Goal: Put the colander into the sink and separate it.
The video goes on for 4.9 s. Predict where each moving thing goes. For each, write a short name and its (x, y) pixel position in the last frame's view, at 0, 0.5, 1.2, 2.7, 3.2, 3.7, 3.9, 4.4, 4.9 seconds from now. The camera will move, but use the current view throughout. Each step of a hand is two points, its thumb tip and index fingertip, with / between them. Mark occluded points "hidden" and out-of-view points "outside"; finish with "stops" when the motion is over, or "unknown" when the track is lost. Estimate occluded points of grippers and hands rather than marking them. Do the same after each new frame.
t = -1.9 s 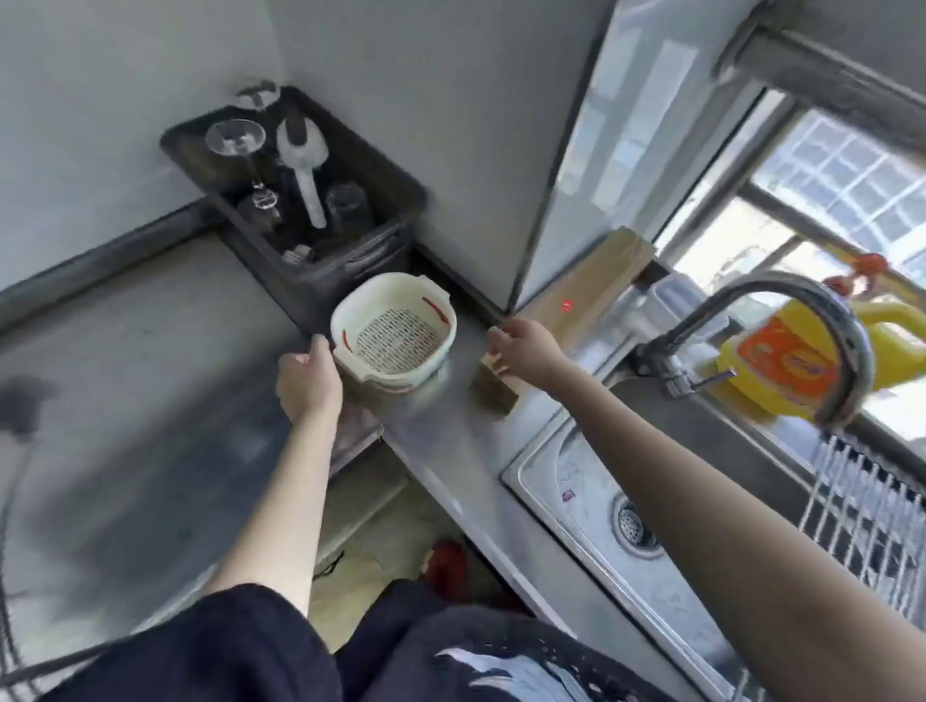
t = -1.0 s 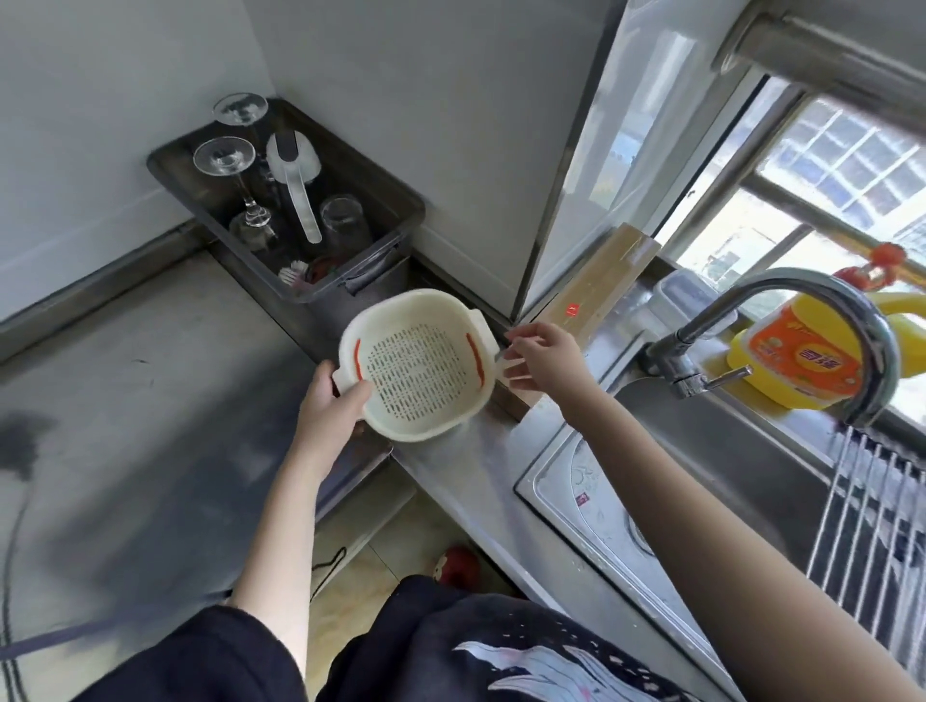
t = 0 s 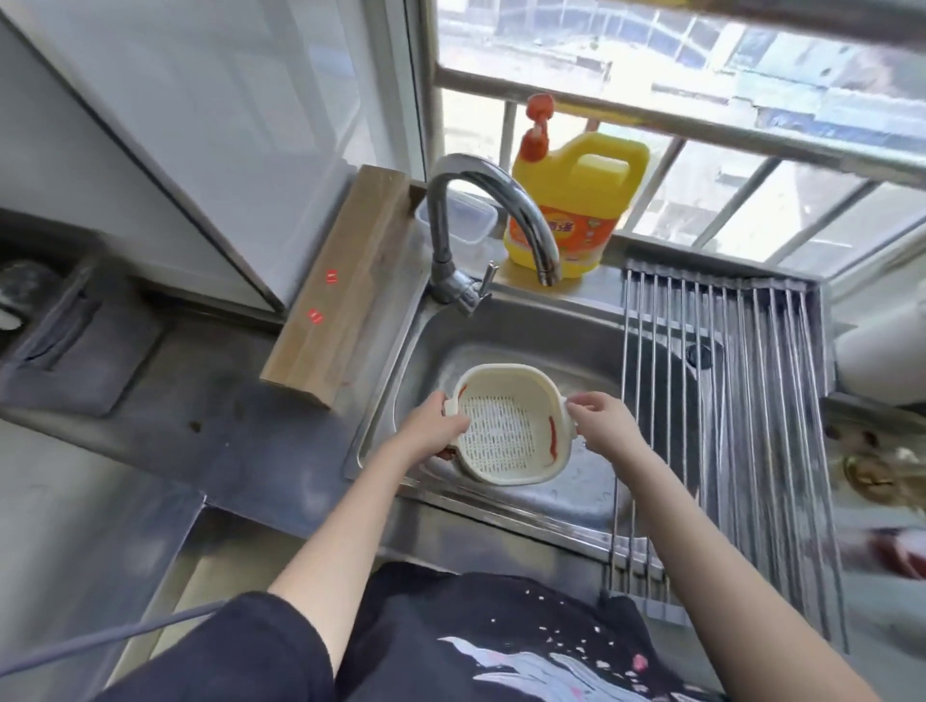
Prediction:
cream plastic colander: (508, 423) (508, 426) (497, 431) (508, 426) (550, 378) (605, 402) (605, 409) (639, 416) hidden
mint green plastic colander: hidden hidden hidden (484, 467) (497, 428) (502, 424) (516, 423) (572, 406) (606, 423)
transparent plastic basin: hidden hidden hidden hidden hidden hidden hidden (495, 414) (510, 427)
left hand: (465, 419)/(460, 413) (469, 423)/(461, 412) (453, 426)/(454, 420) (464, 400)/(465, 397) (450, 412)/(450, 404) (454, 410)/(458, 403) (469, 406)/(473, 401) (519, 390)/(521, 386) (524, 382)/(527, 377)
right hand: (571, 403)/(562, 402) (561, 417)/(562, 413) (554, 441)/(551, 446) (548, 446)/(544, 449) (570, 421)/(573, 421) (570, 440)/(567, 441) (579, 444)/(575, 451) (580, 473)/(568, 474) (569, 474)/(556, 476)

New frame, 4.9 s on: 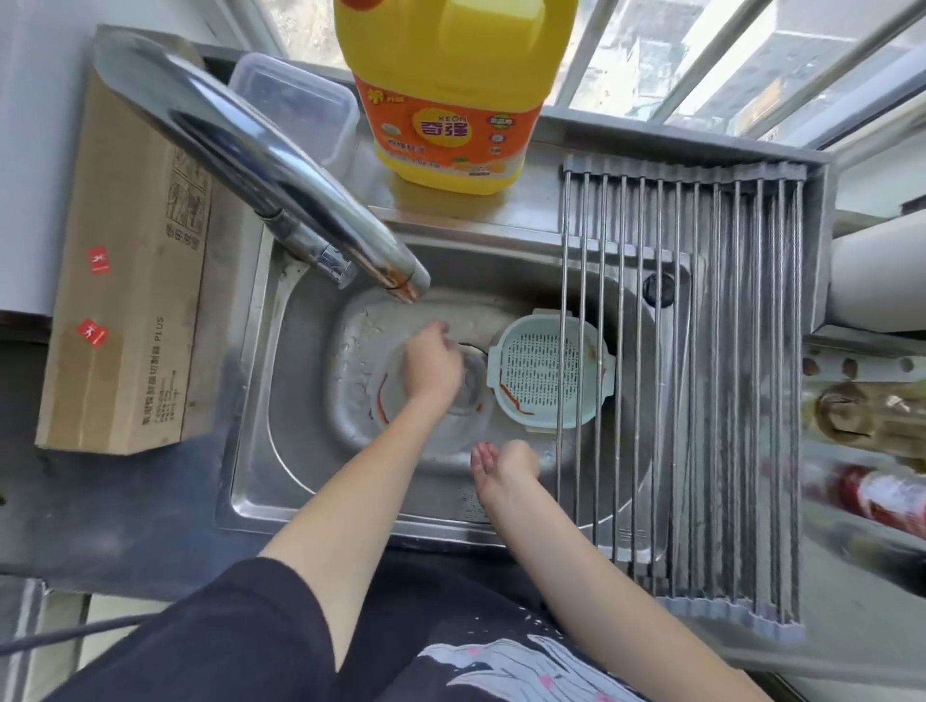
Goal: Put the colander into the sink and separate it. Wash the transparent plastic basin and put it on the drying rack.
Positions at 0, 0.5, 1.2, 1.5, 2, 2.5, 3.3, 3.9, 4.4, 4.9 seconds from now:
transparent plastic basin: (434, 401) (431, 396) (414, 382) (407, 371) (367, 362) (348, 324) (455, 214) (426, 170) (431, 304) (384, 394)
left hand: (444, 342)/(449, 331) (378, 389)/(370, 388) (360, 407)/(351, 402) (356, 431)/(367, 433) (365, 445)/(378, 458) (278, 367)/(277, 371) (338, 245)/(341, 251) (297, 179)/(316, 213) (318, 297)/(298, 299) (307, 395)/(299, 398)
right hand: (506, 452)/(494, 446) (482, 443)/(489, 430) (534, 313)/(529, 301) (501, 241)/(493, 225) (499, 248)/(492, 237) outside outside outside outside (307, 235)/(326, 255)

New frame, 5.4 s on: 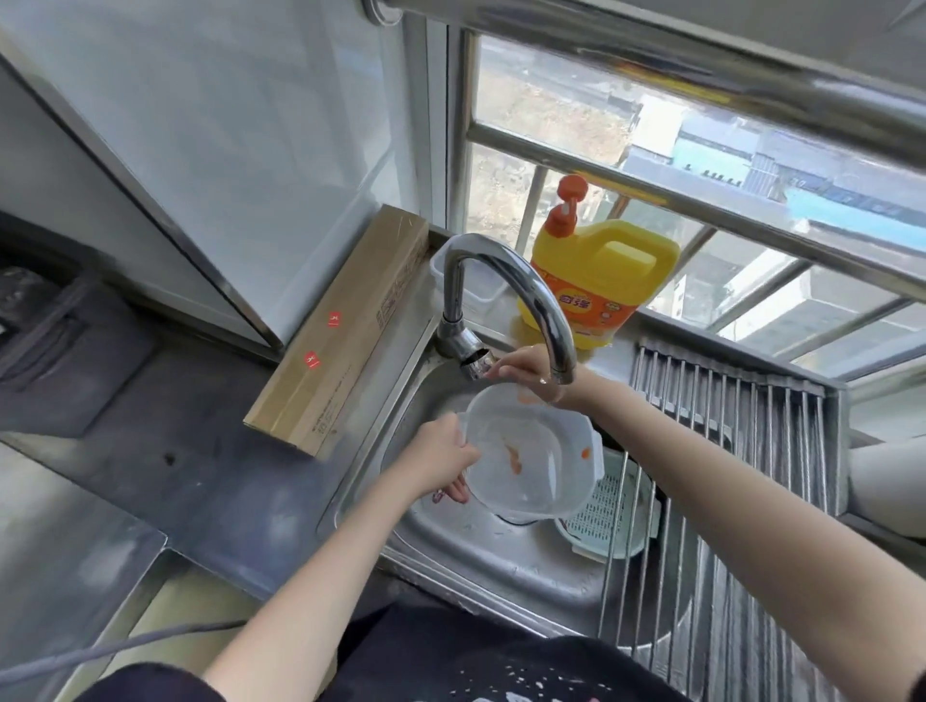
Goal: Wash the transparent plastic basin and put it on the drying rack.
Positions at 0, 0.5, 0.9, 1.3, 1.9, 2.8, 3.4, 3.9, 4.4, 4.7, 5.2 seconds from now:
transparent plastic basin: (528, 452) (528, 441) (526, 448) (565, 438) (539, 456) (529, 461) (550, 452) (539, 435) (548, 431) (536, 441) (562, 444)
left hand: (467, 450)/(461, 446) (468, 443)/(463, 438) (468, 449)/(464, 447) (505, 468)/(498, 457) (475, 464)/(470, 457) (480, 461)/(475, 468) (491, 454)/(493, 444) (487, 433)/(483, 427) (496, 439)/(485, 430) (500, 418)/(483, 427) (509, 433)/(506, 435)
right hand: (494, 367)/(490, 378) (498, 369)/(491, 373) (564, 404)/(541, 407) (523, 469)/(521, 414) (537, 490)/(499, 443) (534, 470)/(526, 430) (532, 473)/(519, 432) (505, 478)/(525, 468) (563, 533)/(555, 511) (581, 509)/(582, 474) (547, 519)/(541, 493)

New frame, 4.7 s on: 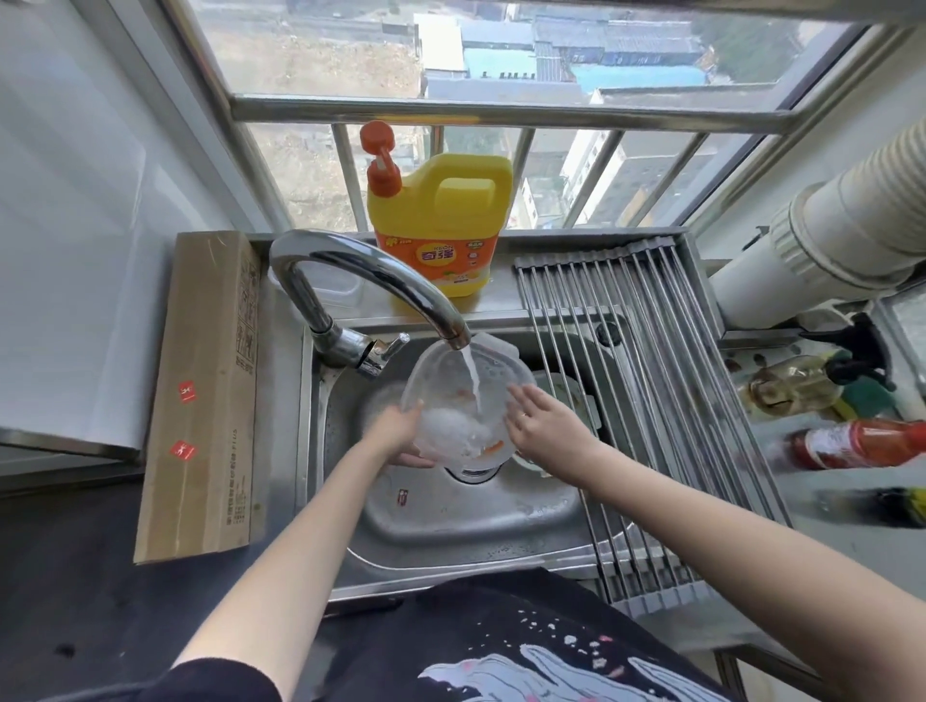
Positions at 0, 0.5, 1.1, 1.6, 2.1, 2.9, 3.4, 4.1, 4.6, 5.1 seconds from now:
transparent plastic basin: (467, 402) (491, 393) (488, 404) (493, 393) (472, 389) (469, 394) (466, 377) (475, 442) (460, 408) (486, 369)
left hand: (424, 399)/(412, 415) (439, 408)/(437, 412) (428, 431)/(431, 426) (451, 428)/(445, 422) (448, 439)/(439, 426) (460, 437)/(465, 439) (476, 434)/(502, 432) (439, 425)/(474, 501) (422, 400)/(415, 413) (451, 406)/(437, 408)
right hand: (534, 442)/(520, 410) (509, 466)/(494, 445) (517, 461)/(501, 425) (484, 465)/(482, 432) (501, 455)/(496, 414) (459, 467)/(461, 431) (457, 443)/(474, 447) (456, 424)/(441, 411) (479, 459)/(495, 457) (470, 459)/(458, 409)

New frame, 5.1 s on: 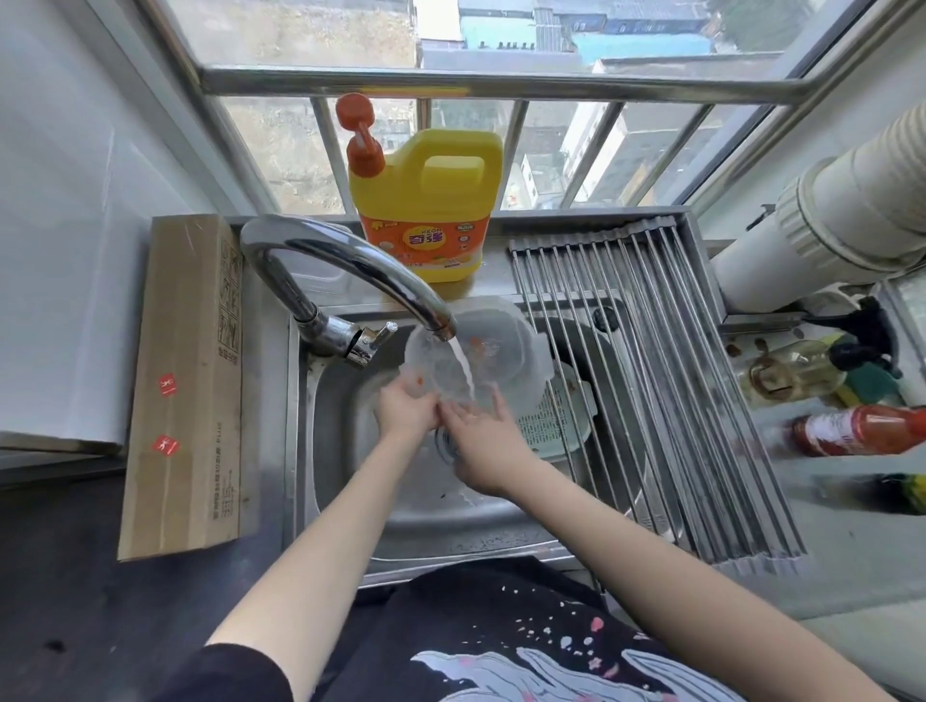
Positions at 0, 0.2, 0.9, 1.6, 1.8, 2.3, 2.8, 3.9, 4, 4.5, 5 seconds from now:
transparent plastic basin: (477, 358) (480, 372) (478, 370) (494, 360) (478, 368) (479, 376) (478, 378) (467, 406) (471, 406) (483, 391) (446, 406)
left hand: (442, 396)/(427, 397) (430, 404)/(428, 404) (443, 423)/(433, 400) (449, 390)/(454, 402) (444, 403)/(446, 406) (450, 417)/(451, 422) (465, 447)/(476, 427) (409, 445)/(417, 440) (416, 458)/(423, 450) (445, 431)/(463, 437) (404, 433)/(407, 434)
right hand: (461, 450)/(450, 399) (511, 433)/(505, 376) (492, 436)/(483, 401) (474, 444)/(461, 394) (516, 434)/(503, 379) (477, 455)/(454, 408) (466, 433)/(469, 374) (433, 455)/(445, 463) (456, 418)/(445, 418) (442, 438)/(454, 458) (500, 426)/(482, 394)

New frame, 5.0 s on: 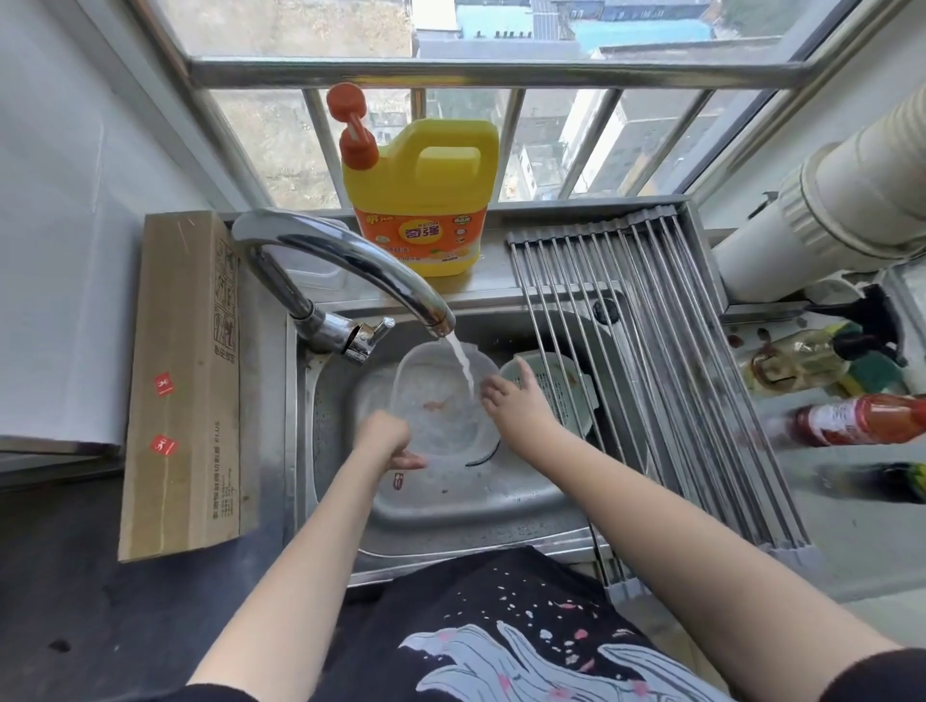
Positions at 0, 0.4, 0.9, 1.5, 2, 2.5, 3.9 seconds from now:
transparent plastic basin: (446, 401) (458, 375) (451, 385) (459, 372) (450, 403) (448, 453) (451, 393)
left hand: (404, 429)/(407, 430) (422, 432)/(438, 430) (394, 395)/(396, 413) (397, 383)/(402, 415) (423, 335)/(417, 368) (385, 378)/(372, 411) (406, 353)/(422, 362)
right hand: (500, 420)/(482, 388) (445, 450)/(423, 426) (472, 433)/(466, 439) (519, 449)/(473, 434) (481, 431)/(473, 414) (504, 444)/(491, 429) (469, 362)/(474, 321)

